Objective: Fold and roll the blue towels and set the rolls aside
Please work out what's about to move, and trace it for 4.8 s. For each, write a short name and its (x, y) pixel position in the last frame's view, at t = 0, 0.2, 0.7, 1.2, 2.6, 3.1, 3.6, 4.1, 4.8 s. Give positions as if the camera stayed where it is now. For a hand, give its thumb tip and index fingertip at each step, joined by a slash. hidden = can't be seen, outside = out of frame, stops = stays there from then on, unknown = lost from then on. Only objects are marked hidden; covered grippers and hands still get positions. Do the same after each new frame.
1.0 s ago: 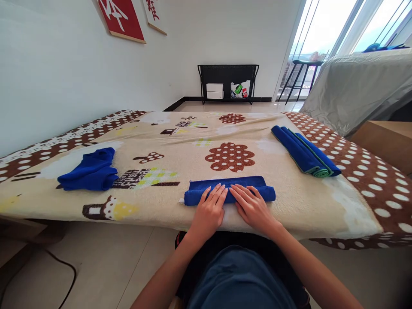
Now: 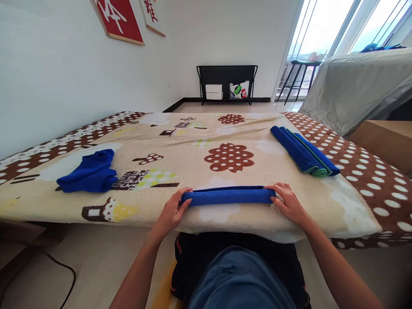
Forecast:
blue towel: (228, 196) (228, 193) (227, 191) (228, 189) (227, 189) (247, 160) (249, 174) (248, 167) (239, 159)
left hand: (191, 200)/(193, 190) (190, 196)/(195, 188) (221, 199)/(224, 186) (201, 200)/(206, 185) (194, 198)/(200, 184) (226, 207)/(226, 192) (244, 234)/(244, 219) (243, 226)/(244, 210) (240, 202)/(234, 192)
right hand: (271, 196)/(263, 189) (269, 190)/(265, 183) (241, 198)/(234, 184) (259, 194)/(252, 180) (263, 189)/(258, 178) (274, 120)/(256, 117) (230, 142)/(238, 132) (231, 129)/(244, 123) (230, 118)/(238, 117)

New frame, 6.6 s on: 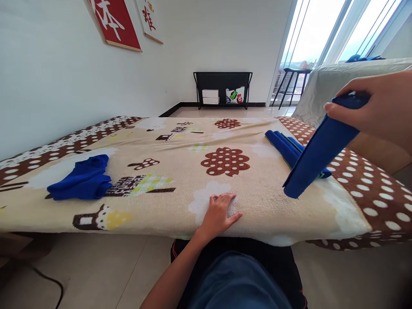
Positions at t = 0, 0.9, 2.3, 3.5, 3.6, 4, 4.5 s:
blue towel: (322, 146) (313, 101) (304, 147) (308, 147) stops
blue towel: (82, 180) (82, 180) (82, 175) (231, 181) stops
left hand: (241, 215)/(238, 198) (237, 211)/(239, 200) (106, 186)/(95, 182) (234, 201)/(225, 201) (232, 201)/(225, 200) (232, 204)/(227, 203) (219, 195)/(211, 196)
right hand: (319, 111)/(336, 99) (323, 91)/(334, 90) (323, 159)/(335, 152) (243, 198)/(239, 195) (243, 201)/(241, 199) (235, 206)/(239, 207) (244, 194)/(244, 196)

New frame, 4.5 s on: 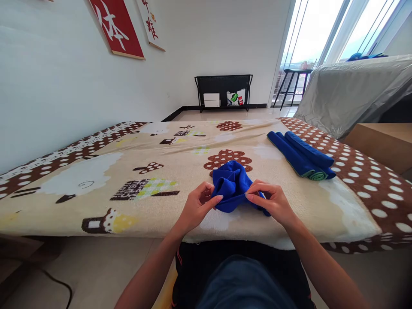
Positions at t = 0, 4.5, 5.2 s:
blue towel: (232, 185) (224, 208) (224, 199)
left hand: (223, 197)/(214, 198) (118, 176)/(113, 174) (117, 160)/(111, 160)
right hand: (248, 196)/(247, 199) (318, 160)/(320, 163) (314, 146)/(315, 147)

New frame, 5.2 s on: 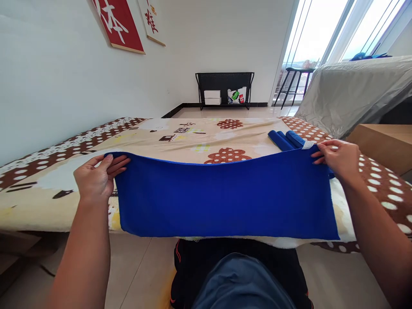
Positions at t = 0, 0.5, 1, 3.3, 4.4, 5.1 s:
blue towel: (225, 197) (217, 185) (214, 185) (213, 187) (215, 182) (217, 182)
left hand: (116, 156)/(110, 155) (134, 145)/(131, 143) (157, 166)/(150, 159) (155, 164)/(151, 162) (154, 156)/(150, 151) (194, 155)/(193, 148)
right hand: (316, 146)/(317, 147) (288, 143)/(287, 145) (265, 162)/(271, 151) (268, 155)/(267, 155) (278, 154)/(278, 150) (241, 155)/(239, 150)

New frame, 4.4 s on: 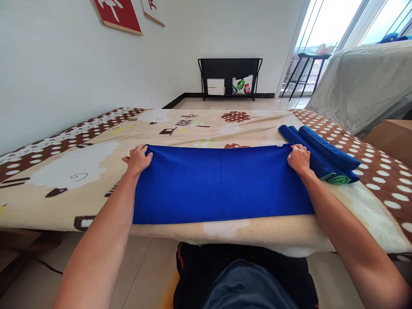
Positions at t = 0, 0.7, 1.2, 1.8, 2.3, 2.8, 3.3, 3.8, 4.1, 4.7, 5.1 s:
left hand: (152, 152)/(148, 146) (197, 152)/(195, 144) (211, 159)/(209, 152) (170, 157)/(166, 153) (220, 162)/(219, 155) (181, 161)/(177, 155) (160, 169)/(155, 163) (142, 203)/(142, 190) (131, 223)/(126, 208) (237, 198)/(238, 181) (238, 200)/(239, 182)
right hand: (291, 153)/(290, 147) (250, 154)/(247, 147) (249, 158)/(248, 152) (277, 154)/(280, 150) (228, 163)/(227, 156) (279, 160)/(278, 156) (284, 162)/(282, 158) (303, 199)/(300, 186) (327, 211)/(325, 198) (222, 185)/(222, 171) (221, 188)/(220, 179)

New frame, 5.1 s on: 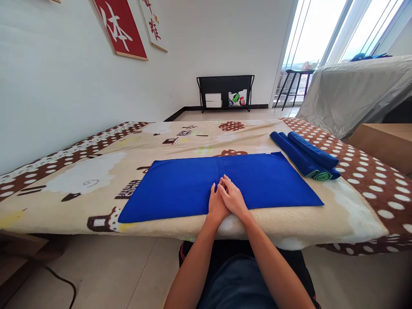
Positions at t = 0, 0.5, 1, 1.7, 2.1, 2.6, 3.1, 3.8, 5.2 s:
left hand: (234, 197)/(234, 181) (234, 191)/(232, 180) (209, 194)/(205, 183) (219, 171)/(221, 163) (179, 163)/(176, 159) (165, 164)/(157, 162) (156, 170)/(154, 167) (127, 219)/(128, 204) (219, 156)/(219, 156)
right hand: (219, 186)/(218, 179) (247, 183)/(245, 175) (294, 186)/(293, 180) (224, 172)/(220, 165) (267, 159)/(266, 154) (273, 159)/(274, 154) (274, 159)/(273, 154) (313, 204)/(302, 191) (226, 216)/(221, 209)

